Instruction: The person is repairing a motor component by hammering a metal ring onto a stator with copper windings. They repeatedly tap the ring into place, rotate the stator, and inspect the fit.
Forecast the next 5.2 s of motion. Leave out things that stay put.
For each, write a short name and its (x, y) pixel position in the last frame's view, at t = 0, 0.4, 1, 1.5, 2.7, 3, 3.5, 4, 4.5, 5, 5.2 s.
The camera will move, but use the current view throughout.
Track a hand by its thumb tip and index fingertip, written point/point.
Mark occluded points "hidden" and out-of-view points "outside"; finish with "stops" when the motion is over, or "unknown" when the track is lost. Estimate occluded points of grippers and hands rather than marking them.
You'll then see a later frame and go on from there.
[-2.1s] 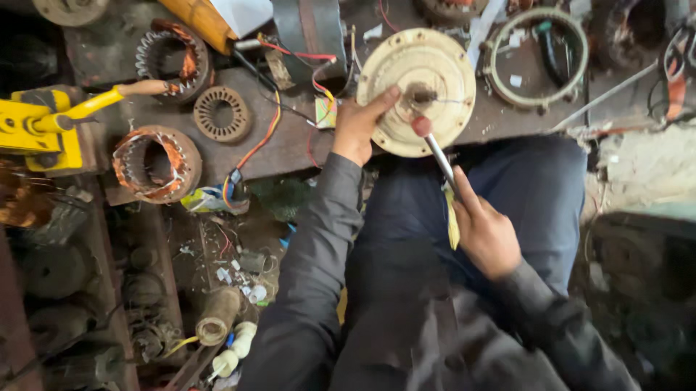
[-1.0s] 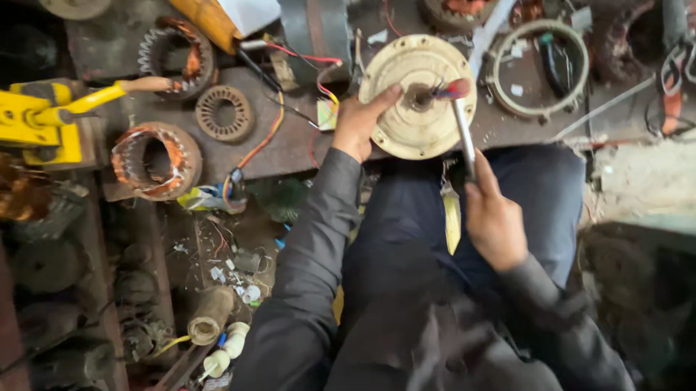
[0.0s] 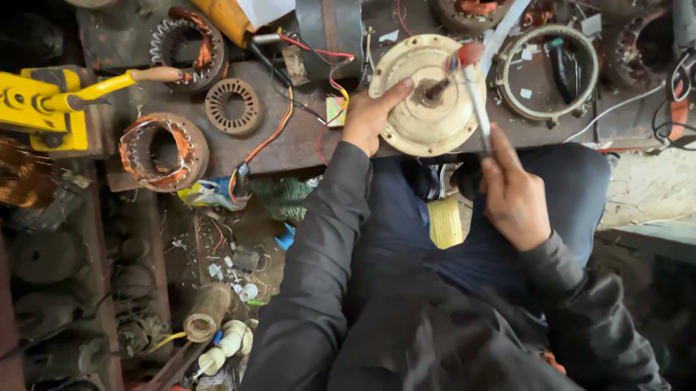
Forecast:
cream motor cover with copper-wound stator: (427, 96) (424, 93) (429, 90) (430, 92) (449, 196) (464, 231) (481, 237) (448, 209) (470, 233) (474, 243) (453, 247)
red-headed hammer with black grip: (483, 130) (470, 165) (550, 167) (556, 105) (563, 29) stops
left hand: (407, 85)/(407, 83) (405, 85)/(405, 84) (409, 80)/(406, 75) (416, 88)/(368, 66) (364, 193)/(371, 174) (388, 220)/(394, 204) (437, 258)/(437, 193) (405, 206)/(446, 182) (454, 234)/(485, 221) (453, 269)/(455, 240) (387, 228)/(410, 219)
right hand: (487, 164)/(493, 126) (473, 192)/(482, 156) (539, 195)/(553, 158) (522, 148)/(571, 103) (517, 157)/(560, 113) (457, 309)/(522, 193) (455, 298)/(520, 190) (486, 336)/(469, 322) (629, 238)/(570, 229) (543, 218)/(506, 203) (510, 222)/(481, 209)

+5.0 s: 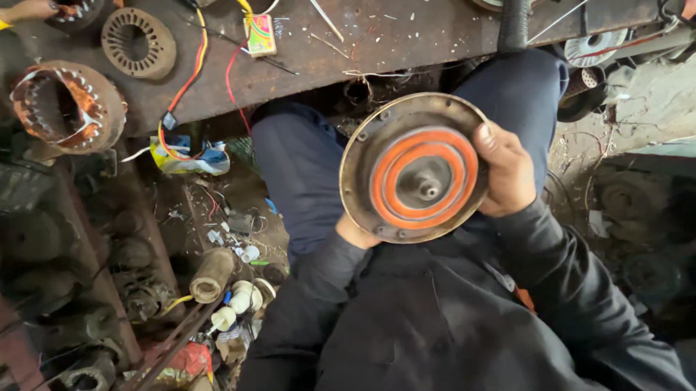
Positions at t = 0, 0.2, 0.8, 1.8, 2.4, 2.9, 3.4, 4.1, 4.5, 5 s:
cream motor cover with copper-wound stator: (419, 169) (399, 178) (390, 155) outside outside outside outside outside outside outside
left hand: (403, 203)/(405, 171) (327, 165)/(355, 153) (341, 152)/(350, 136) outside outside (313, 8)/outside outside outside outside outside
right hand: (485, 125)/(449, 116) (455, 140)/(427, 130) (437, 128)/(417, 118) outside outside outside outside outside outside outside

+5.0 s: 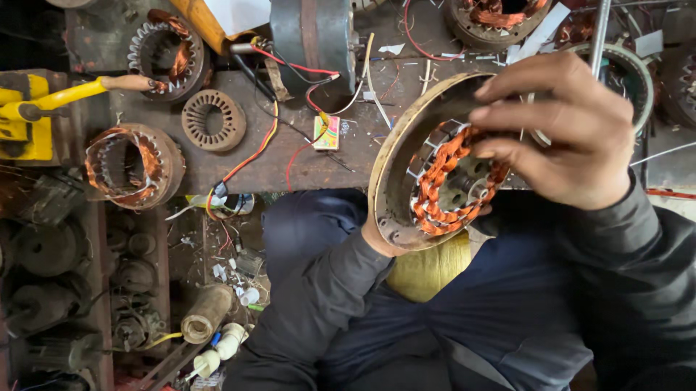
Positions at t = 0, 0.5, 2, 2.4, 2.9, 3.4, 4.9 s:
cream motor cover with copper-wound stator: (446, 163) (456, 166) (438, 167) (451, 180) (455, 187) (481, 166) (440, 115)
red-headed hammer with black grip: (598, 54) (598, 54) (695, 68) (662, 82) stops
metal ring with lugs: (604, 89) (604, 89) (604, 89) (604, 89) (604, 89) (604, 89) (658, 44)
left hand: (427, 160)/(462, 135) (417, 158)/(456, 143) (425, 180)/(454, 154) (431, 180)/(468, 162) (418, 175)/(454, 164) (398, 158)/(418, 142) (366, 122)/(377, 101)
right hand: (470, 153)/(480, 116) (472, 171)/(458, 147) (676, 99)/outside (577, 115)/(550, 106) (566, 140)/(514, 163) (591, 127)/(540, 134) outside

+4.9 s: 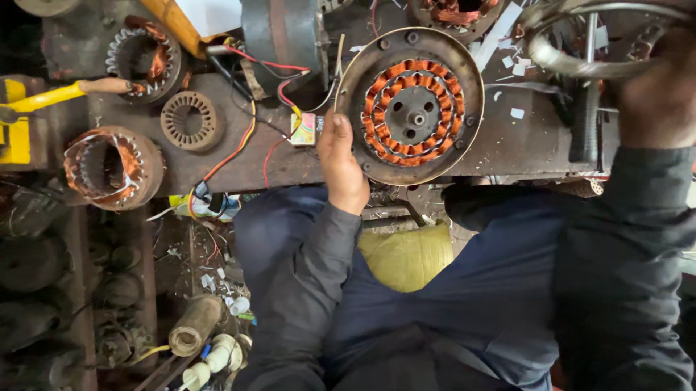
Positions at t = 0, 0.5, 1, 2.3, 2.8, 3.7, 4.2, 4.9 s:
cream motor cover with copper-wound stator: (410, 108) (413, 102) (414, 107) (405, 117) (405, 114) (410, 119) (406, 123) (427, 138)
metal ring with lugs: (604, 35) (547, 129) (421, 113) (410, 123) (407, 121) (413, 128) (409, 133) (431, 148)
left hand: (339, 117)/(350, 97) (346, 133)/(342, 105) (340, 144)/(342, 112) (325, 144)/(337, 114) (324, 149)/(334, 115) (338, 145)/(334, 113) (341, 152)/(334, 125) (370, 163)/(357, 135)
right hand: (639, 50)/(654, 25) (580, 73)/(589, 50) (479, 62)/(474, 39) (493, 30)/(500, 3) (480, 81)/(463, 64) (482, 85)/(472, 75) (480, 108)/(472, 84) (505, 128)/(495, 104)

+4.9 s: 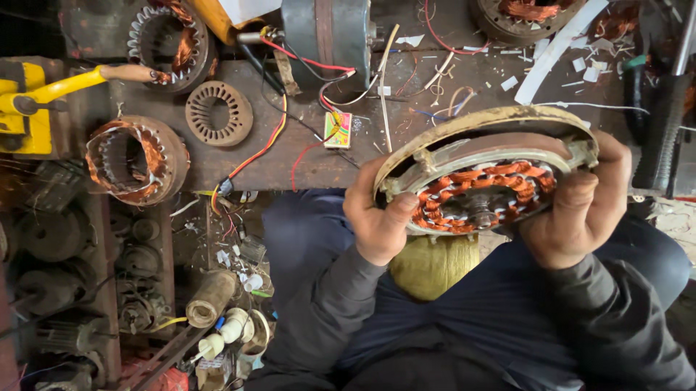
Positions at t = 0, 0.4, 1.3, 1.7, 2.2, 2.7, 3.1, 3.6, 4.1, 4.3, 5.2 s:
cream motor cover with copper-wound stator: (484, 174) (473, 160) (474, 176) (472, 199) (476, 202) (466, 192) (475, 184) (476, 177) (486, 182) (479, 173) (461, 161)
metal ring with lugs: (484, 182) (474, 167) (472, 183) (470, 211) (474, 220) (465, 206) (474, 191) (476, 186) (488, 194) (481, 183) (461, 170)
left hand: (414, 197)/(398, 156) (409, 170)/(400, 127) (388, 177)/(386, 134) (386, 208)/(389, 157) (411, 231)/(403, 175) (400, 204)/(389, 165) (413, 201)/(399, 155) (417, 200)/(402, 157) (442, 219)/(418, 176) (427, 208)/(409, 165) (396, 173)/(382, 135)
right hand: (588, 181)/(570, 142) (566, 147)/(550, 132) (555, 193)/(576, 169) (548, 238)/(585, 201) (555, 234)/(580, 194) (542, 224)/(573, 186) (546, 212)/(568, 163) (548, 192)/(551, 144) (556, 185)/(547, 150) (554, 185)/(549, 144) (538, 152)/(521, 129)

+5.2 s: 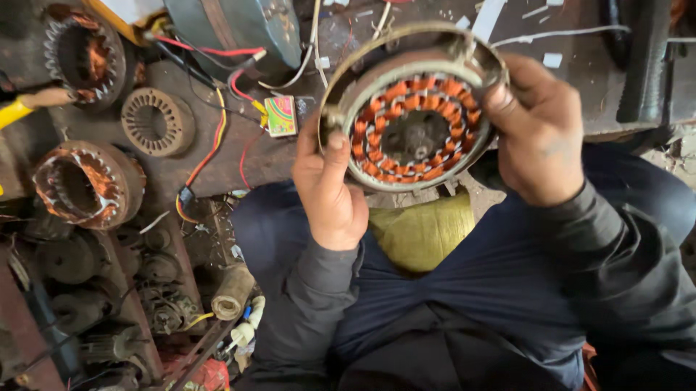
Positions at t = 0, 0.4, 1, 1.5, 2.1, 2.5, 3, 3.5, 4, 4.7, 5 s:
cream motor cover with copper-wound stator: (413, 112) (439, 94) (417, 86) (425, 86) (432, 86) (429, 92) (432, 142) (431, 141) (454, 124) (434, 163) (436, 130)
metal ring with lugs: (415, 122) (443, 98) (417, 88) (425, 89) (433, 86) (432, 96) (433, 148) (433, 145) (456, 131) (441, 172) (445, 136)
left hand: (342, 139)/(328, 101) (418, 193)/(340, 99) (403, 180)/(310, 97) (409, 170)/(329, 95) (366, 149)/(331, 86) (350, 152)/(324, 94) (378, 170)/(365, 132) (377, 161)/(366, 128) (372, 158)/(358, 106) (431, 152)/(425, 110) (433, 128)/(434, 93)
right hand: (494, 84)/(477, 62) (553, 43)/(512, 46) (497, 110)/(510, 20) (496, 105)/(515, 23) (522, 87)/(513, 23) (531, 99)/(514, 42) (502, 138)/(508, 98) (504, 132)/(509, 107) (556, 85)/(537, 96) (549, 87)/(499, 101) (556, 75)/(504, 77)

